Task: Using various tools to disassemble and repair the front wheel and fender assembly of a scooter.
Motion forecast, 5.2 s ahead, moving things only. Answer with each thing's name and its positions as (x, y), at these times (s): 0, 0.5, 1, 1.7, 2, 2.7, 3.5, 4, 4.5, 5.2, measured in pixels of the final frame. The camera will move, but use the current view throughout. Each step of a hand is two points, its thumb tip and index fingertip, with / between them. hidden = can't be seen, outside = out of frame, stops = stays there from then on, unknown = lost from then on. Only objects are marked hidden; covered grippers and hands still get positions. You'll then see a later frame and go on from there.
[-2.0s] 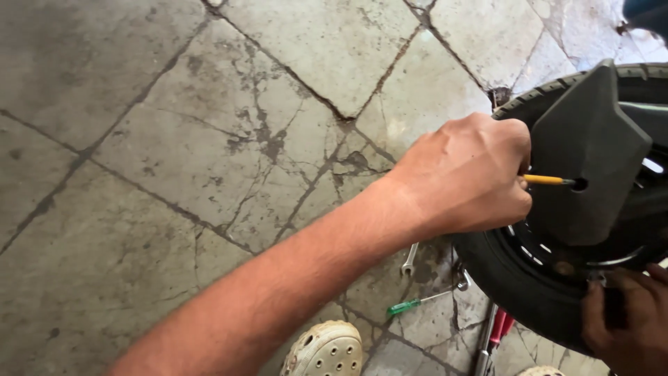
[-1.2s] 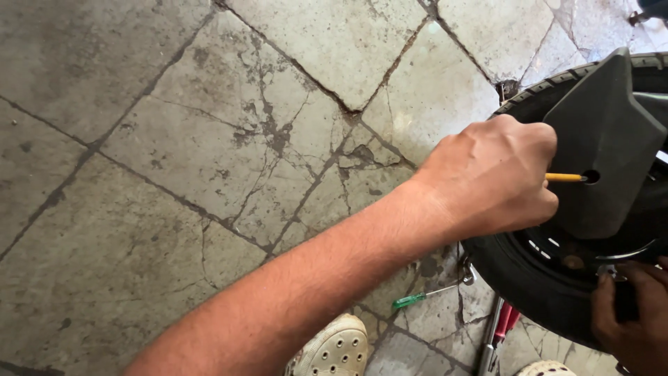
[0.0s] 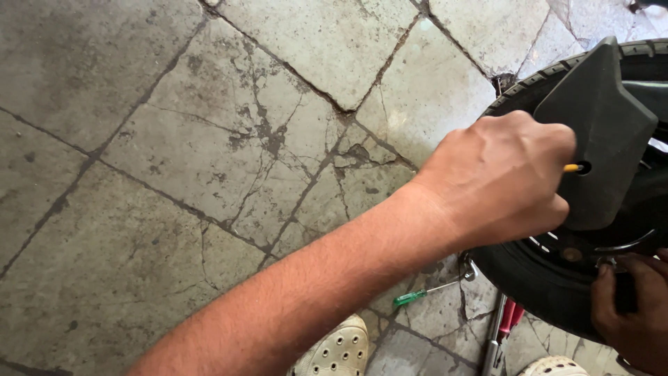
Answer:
yellow-shaft screwdriver with green handle: (568, 168) (553, 174) (539, 179) (546, 169) (552, 170) (537, 177) (534, 178) (536, 183) (534, 185) (552, 189)
left hand: (536, 182)/(531, 173) (542, 194)/(541, 174) (513, 185)/(503, 191) (534, 174)/(531, 168) (541, 162)/(515, 155) (537, 179)/(512, 180) (535, 178)/(509, 180) (532, 191)/(503, 194) (535, 190)/(509, 194) (544, 194)/(518, 196)
right hand: (609, 276)/(618, 270) (606, 274)/(617, 270) (600, 273)/(613, 265) (593, 273)/(603, 264) (591, 282)/(597, 278) (590, 286)/(609, 275) (589, 282)/(609, 274) (590, 281)/(611, 270) (588, 279)/(608, 270) (599, 277)/(619, 272)

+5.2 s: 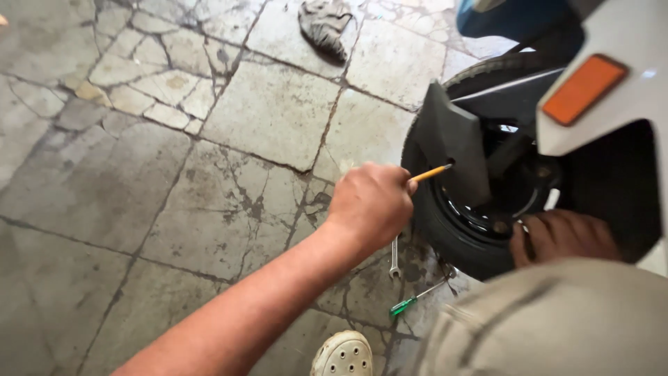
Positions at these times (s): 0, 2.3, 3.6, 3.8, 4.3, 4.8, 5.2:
yellow-shaft screwdriver with green handle: (417, 179) (351, 109) (399, 135) (406, 131) (410, 133) (409, 135) (412, 142)
left hand: (411, 184)/(402, 192) (360, 118)/(356, 132) (460, 89)/(430, 105) (462, 86)/(430, 108) (463, 86)/(434, 107) (462, 86)/(433, 106) (460, 89)/(437, 110)

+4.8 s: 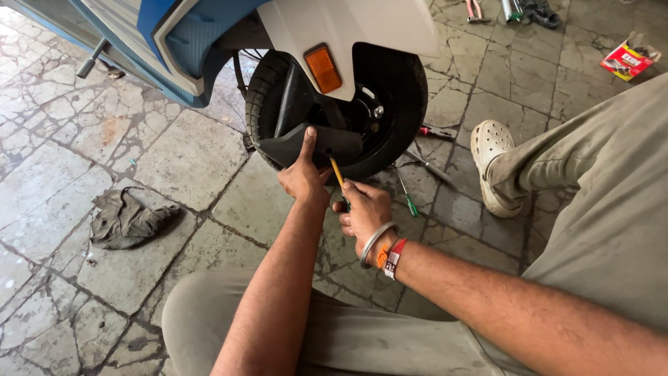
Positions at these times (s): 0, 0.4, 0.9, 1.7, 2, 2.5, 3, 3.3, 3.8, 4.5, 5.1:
left hand: (311, 130)/(304, 153) (313, 133)/(308, 151) (312, 131)/(289, 162) stops
right hand: (345, 182)/(336, 182) (346, 172)/(335, 177) (340, 181)/(343, 197) (342, 185)/(335, 187) (342, 185)/(335, 183) (347, 182)/(343, 187) stops

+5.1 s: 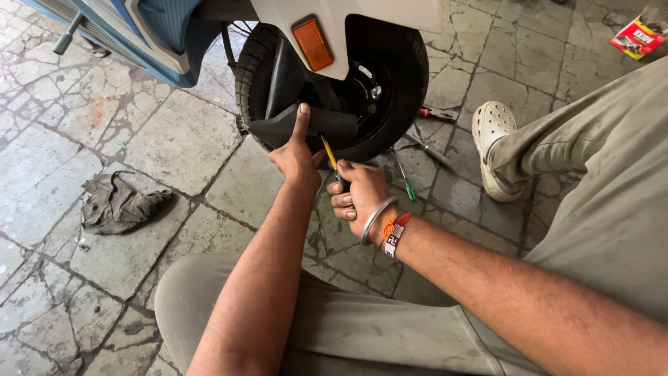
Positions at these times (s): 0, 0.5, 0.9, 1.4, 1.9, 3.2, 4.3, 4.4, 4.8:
right hand: (341, 161)/(338, 167) (340, 161)/(336, 167) (340, 161)/(333, 165) (341, 161)/(333, 166) (341, 162)/(333, 164) (331, 165)/(321, 164) stops

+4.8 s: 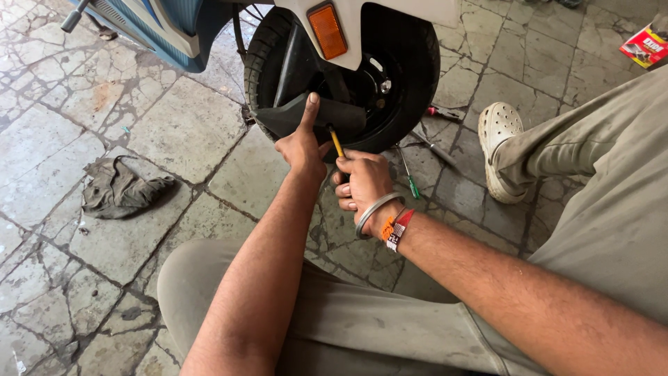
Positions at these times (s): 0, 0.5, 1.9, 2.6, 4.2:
right hand: (340, 159)/(329, 153) (340, 157)/(329, 153) (343, 159)/(332, 152) (342, 158)/(331, 156) (331, 163)/(326, 172)

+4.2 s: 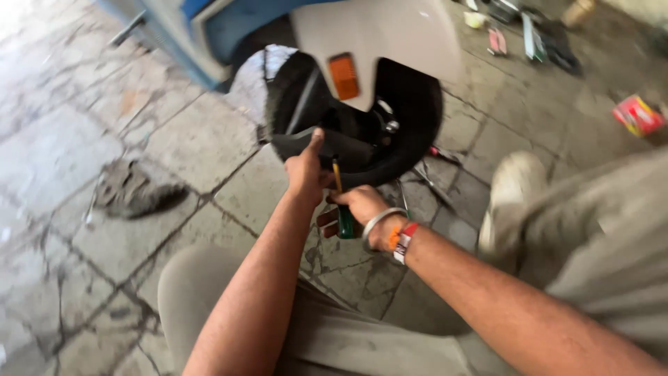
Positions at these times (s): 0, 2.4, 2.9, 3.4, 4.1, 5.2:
yellow-shaft screwdriver with green handle: (340, 195) hidden (328, 207) (333, 210) (339, 214) (341, 216)
left hand: (316, 129)/(309, 153) (350, 219)/(347, 209) (348, 224)/(353, 213) (361, 216)/(357, 211) (356, 228)/(360, 224) (357, 232)/(363, 227)

